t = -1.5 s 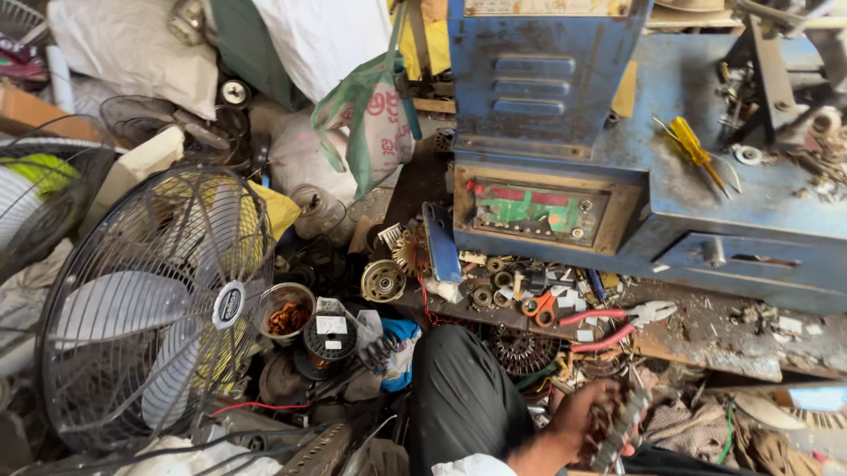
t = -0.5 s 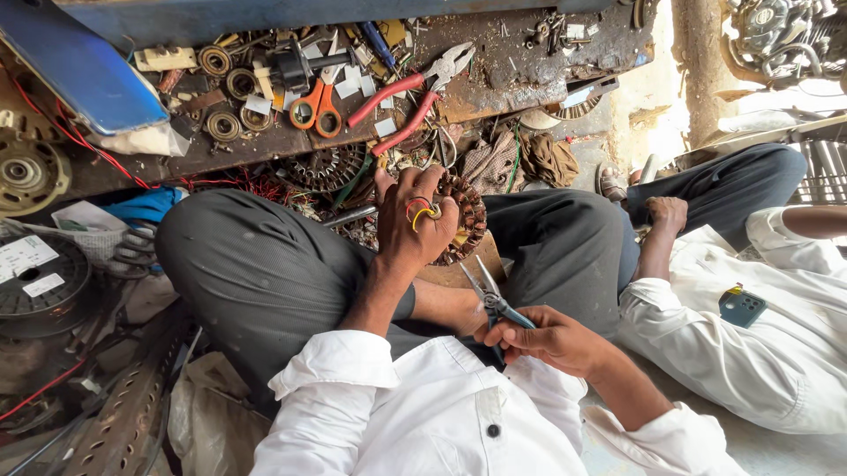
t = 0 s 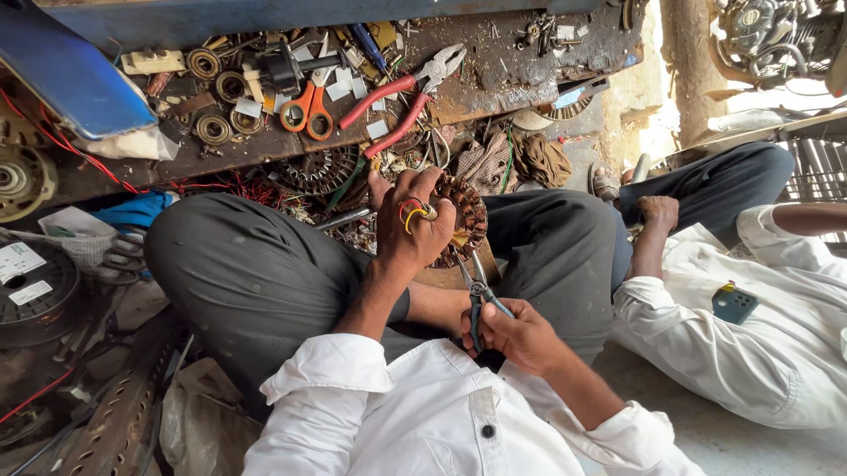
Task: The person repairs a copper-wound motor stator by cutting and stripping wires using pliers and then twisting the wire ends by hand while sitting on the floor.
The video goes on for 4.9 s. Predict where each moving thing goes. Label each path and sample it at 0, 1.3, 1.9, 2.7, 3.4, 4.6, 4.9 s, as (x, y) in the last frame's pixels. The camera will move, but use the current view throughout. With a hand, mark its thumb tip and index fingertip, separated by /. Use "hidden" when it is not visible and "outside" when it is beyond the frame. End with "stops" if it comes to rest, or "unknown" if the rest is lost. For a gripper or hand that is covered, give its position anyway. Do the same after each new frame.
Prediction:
round copper-wound motor stator: (447, 219) (448, 231) (455, 230) (442, 204) (416, 200) (421, 214) (424, 204)
blue-handled needle-nose pliers: (480, 296) (497, 303) (496, 301) (558, 292) (478, 301) (461, 282) (504, 249)
left hand: (441, 198)/(436, 173) (444, 211)/(449, 183) (450, 213)/(453, 183) (419, 192)/(431, 159) (385, 180)/(432, 164) (418, 192)/(454, 177) (400, 183)/(413, 174)
right hand: (488, 306)/(476, 326) (509, 328)/(497, 347) (505, 331)/(489, 347) (537, 323)/(520, 315) (481, 328)/(471, 338) (488, 299)/(483, 338) (501, 268)/(501, 270)

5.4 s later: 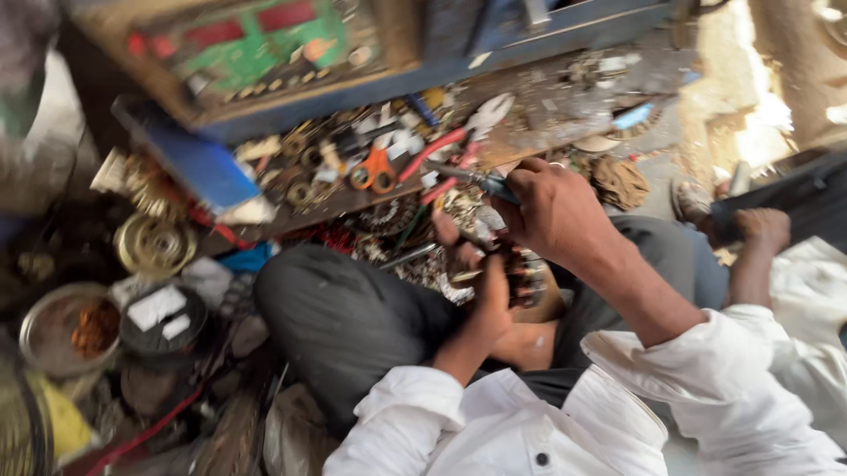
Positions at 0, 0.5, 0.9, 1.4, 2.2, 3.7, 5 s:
round copper-wound motor stator: (513, 275) (520, 267) (540, 260) (531, 260) (550, 254) (489, 237) (486, 231)
blue-handled needle-nose pliers: (484, 184) (434, 213) hidden hidden (606, 172) (579, 321) (549, 283)
left hand: (507, 252)/(520, 260) (520, 240)/(512, 227) (537, 253)/(510, 216) (537, 272)/(516, 231) (542, 229)/(520, 205) (470, 221)/(503, 204) (453, 221)/(503, 203)
right hand: (496, 206)/(521, 202) (445, 239)/(465, 225) (531, 242)/(545, 232) (513, 240)/(522, 226) (582, 188)/(586, 159) (589, 342)/(575, 350) (544, 299)/(532, 317)

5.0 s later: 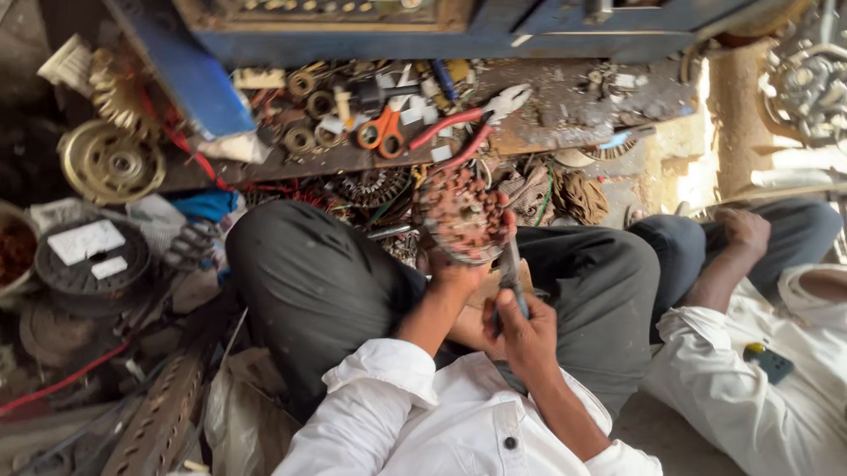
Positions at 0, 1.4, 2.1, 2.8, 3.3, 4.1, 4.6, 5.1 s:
round copper-wound motor stator: (461, 216) (491, 239) (483, 240) (485, 242) (485, 252) (493, 236) (465, 254) (478, 250)
blue-handled needle-nose pliers: (513, 278) (457, 141) (566, 309) (556, 308) (525, 310) (595, 283) (382, 105) (335, 99)
left hand: (429, 200)/(482, 190) (476, 220)/(511, 221) (478, 215)/(523, 215) (483, 219)/(527, 223) (493, 234)/(534, 237) (477, 214)/(460, 197) (497, 224)/(504, 227) (506, 217)/(514, 223)
right hand: (506, 293)/(491, 310) (472, 177)/(482, 183) (571, 330)/(575, 345) (563, 328)/(553, 341) (554, 332)/(538, 366) (573, 305)/(566, 301) (380, 146)/(390, 140) (360, 118)/(367, 99)

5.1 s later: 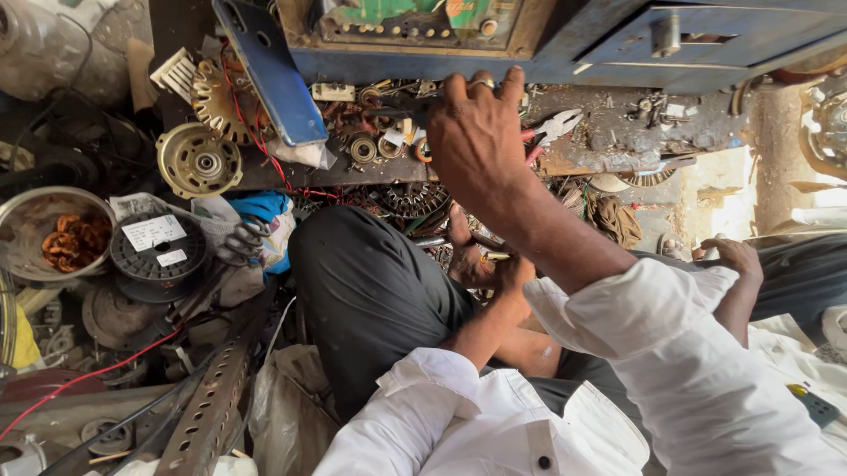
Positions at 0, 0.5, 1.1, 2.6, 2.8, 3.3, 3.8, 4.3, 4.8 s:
round copper-wound motor stator: (523, 267) (547, 265) (547, 269) (539, 257) (514, 266) (527, 261) (544, 254) (552, 269) (554, 271)
blue-handled needle-nose pliers: (416, 115) (646, 297) (573, 361) (651, 291) (570, 208) (400, 105) (625, 328) (595, 357) (601, 362)
left hand: (549, 235)/(556, 241) (515, 237)/(557, 241) (523, 239)/(569, 239) (533, 234)/(500, 215) (538, 236)/(519, 230) (532, 227)/(535, 229) (502, 219)/(570, 234) (529, 232)/(591, 251) (518, 223)/(597, 248)
right hand: (438, 136)/(445, 117) (625, 323)/(606, 321) (575, 382)/(563, 396) (634, 303)/(634, 297) (575, 238)/(587, 231) (429, 125)/(434, 116) (618, 347)/(598, 351) (599, 382)/(586, 393) (604, 383)/(593, 396)

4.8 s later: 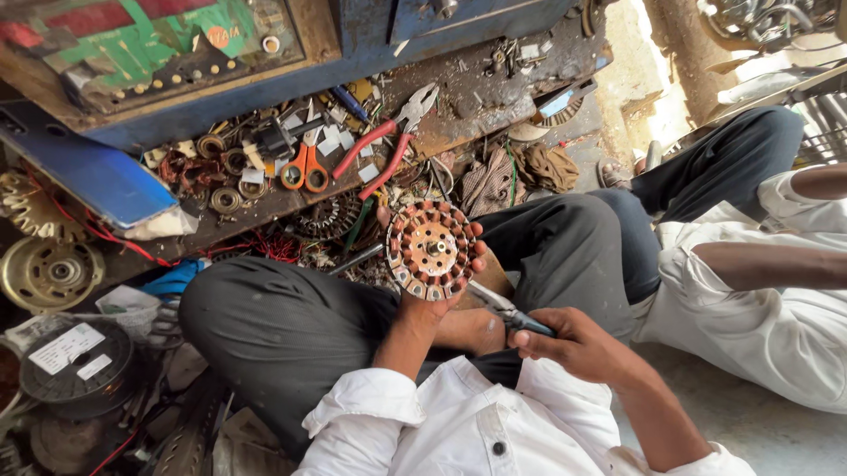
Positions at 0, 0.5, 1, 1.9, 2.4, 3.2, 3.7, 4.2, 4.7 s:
round copper-wound motor stator: (430, 249) (429, 246) (428, 261) hidden hidden (428, 250) (420, 255) (448, 255) (413, 222)
blue-handled needle-nose pliers: (513, 316) (509, 309) (481, 312) (402, 193) (176, 154) (520, 304) (486, 312) (484, 324) (473, 258)
left hand: (385, 214)/(456, 213) (386, 212)/(455, 212) (410, 228)/(472, 231) (423, 217)/(441, 216) (435, 219)/(447, 224) (410, 224)/(463, 223) (422, 236)/(467, 230) (424, 233)/(457, 219) (395, 218)/(362, 208)
right hand: (517, 336)/(519, 350) (512, 332)/(516, 341) (500, 324)/(490, 352) (423, 228)/(429, 219) (223, 161)/(229, 153) (524, 328)/(535, 333) (501, 329)/(498, 349) (498, 330)/(495, 358) (465, 271)/(477, 277)

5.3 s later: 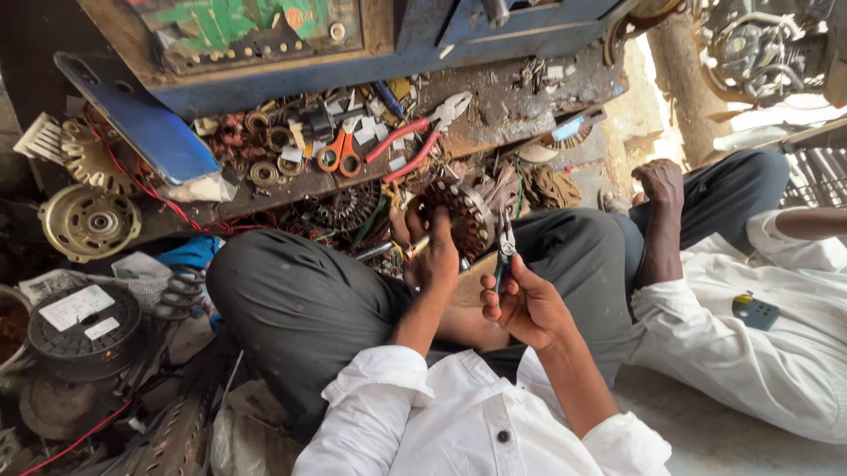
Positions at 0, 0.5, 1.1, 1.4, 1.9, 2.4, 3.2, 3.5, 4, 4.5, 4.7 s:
round copper-wound motor stator: (450, 222) (466, 215) (441, 237) (443, 236) (448, 233) (458, 239) (444, 233) (447, 230) (445, 227) stops
blue-handled needle-nose pliers: (506, 251) (514, 236) (256, 131) (199, 126) (521, 272) (508, 319) (487, 289) (551, 236) (271, 141) (435, 191) (526, 292)
left hand: (438, 214)/(409, 203) (467, 211)/(441, 181) (458, 218)/(440, 211) (454, 214)/(446, 207) (399, 212)/(455, 203) (436, 216)/(476, 205) (422, 221)/(456, 208) (435, 221)/(405, 204) (437, 211)/(432, 209) (427, 210)/(441, 203) (400, 207)/(451, 197)
right hand: (520, 254)/(517, 288) (511, 248)/(513, 259) (291, 147)/(291, 134) (239, 133)/(251, 124) (518, 297)/(507, 307) (514, 342)/(512, 359) (482, 307)/(472, 326) (532, 244)/(528, 257) (295, 160)/(301, 150) (433, 223)/(437, 213) (523, 311)/(507, 312)

